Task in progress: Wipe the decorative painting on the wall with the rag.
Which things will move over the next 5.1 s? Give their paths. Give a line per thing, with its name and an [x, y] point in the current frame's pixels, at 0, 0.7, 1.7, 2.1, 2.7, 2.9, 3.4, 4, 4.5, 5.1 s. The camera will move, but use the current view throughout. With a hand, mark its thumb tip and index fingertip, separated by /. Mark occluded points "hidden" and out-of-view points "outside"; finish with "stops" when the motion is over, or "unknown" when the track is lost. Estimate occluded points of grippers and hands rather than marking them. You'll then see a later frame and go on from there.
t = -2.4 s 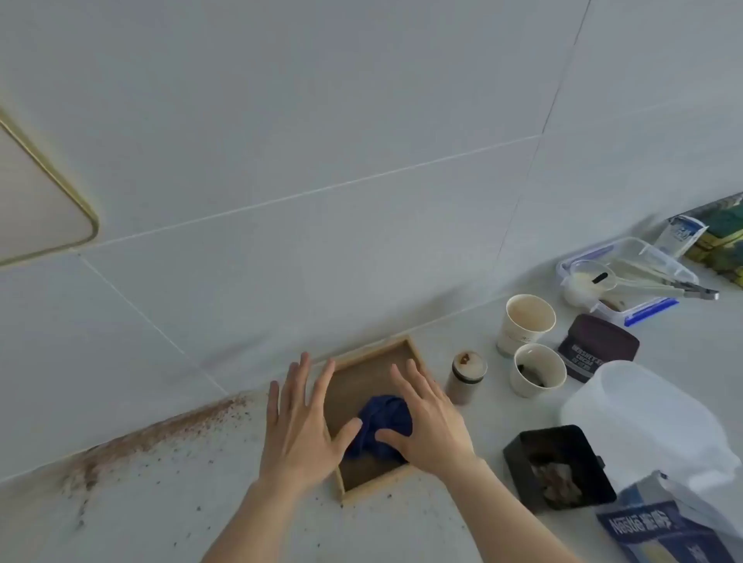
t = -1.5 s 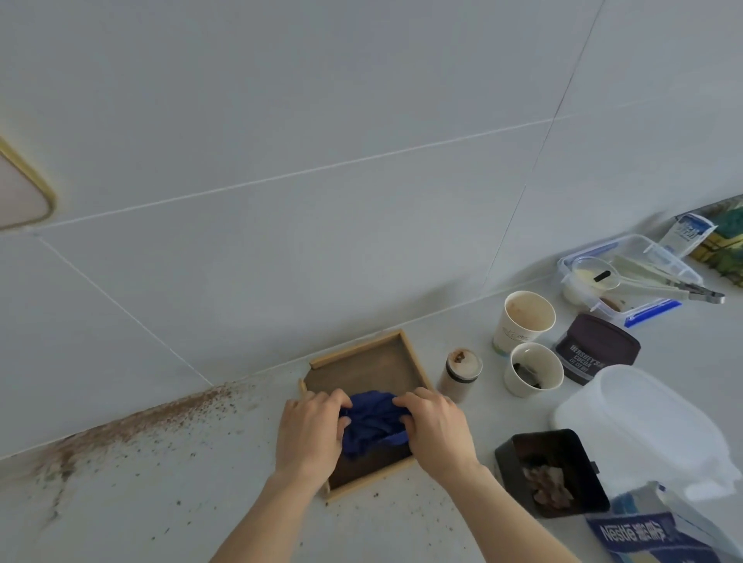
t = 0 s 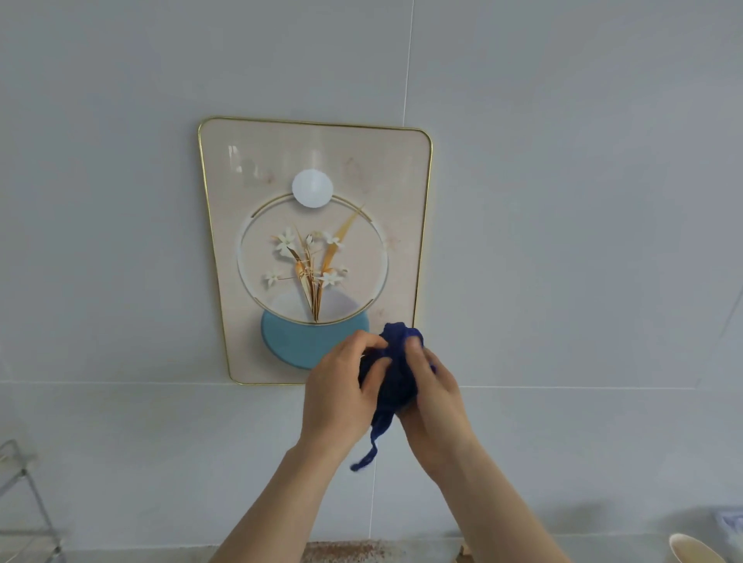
dark blue rag: [391, 374] [387, 320] [393, 335] [381, 290] [386, 238] [390, 210] [392, 264] [361, 197] [349, 171] [360, 207]
left hand: [382, 357]/[385, 345] [343, 298]/[348, 257] [349, 298]/[347, 258] [348, 301]/[346, 258] [350, 280]/[341, 234] [351, 281]/[342, 236] [348, 281]/[340, 233] [350, 289]/[325, 206] stops
right hand: [407, 347]/[387, 348] [384, 332]/[369, 303] [404, 354]/[378, 331] [420, 294]/[397, 270] [404, 249]/[390, 224] [404, 220]/[395, 192] [412, 286]/[391, 252] [383, 227]/[358, 196] [371, 193]/[353, 163] [377, 227]/[360, 201]

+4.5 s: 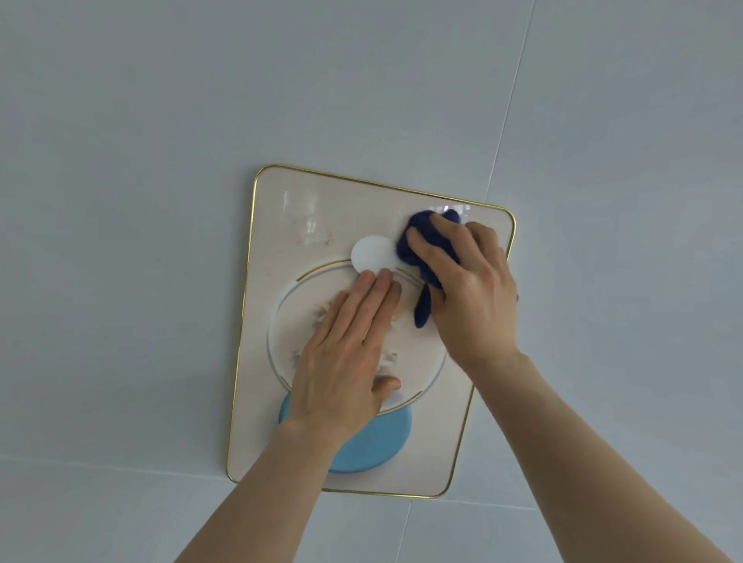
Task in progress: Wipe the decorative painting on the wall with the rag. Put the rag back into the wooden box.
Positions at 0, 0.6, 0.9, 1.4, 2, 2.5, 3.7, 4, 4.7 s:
dark blue rag: [430, 246] [434, 288] [436, 329] [346, 262] [291, 249] [287, 237] [363, 351] [385, 434] outside
left hand: [400, 380]/[384, 281] [398, 379]/[386, 281] [405, 380]/[392, 279] [326, 338]/[252, 223] [316, 331]/[241, 230] [321, 335]/[238, 229] [321, 344]/[243, 233] [331, 383]/[324, 315] outside
right hand: [442, 270]/[427, 235] [445, 311]/[427, 277] [446, 366]/[426, 325] [360, 295]/[337, 258] [303, 272]/[277, 244] [299, 256]/[275, 233] [381, 391]/[347, 359] [375, 413]/[376, 382] outside

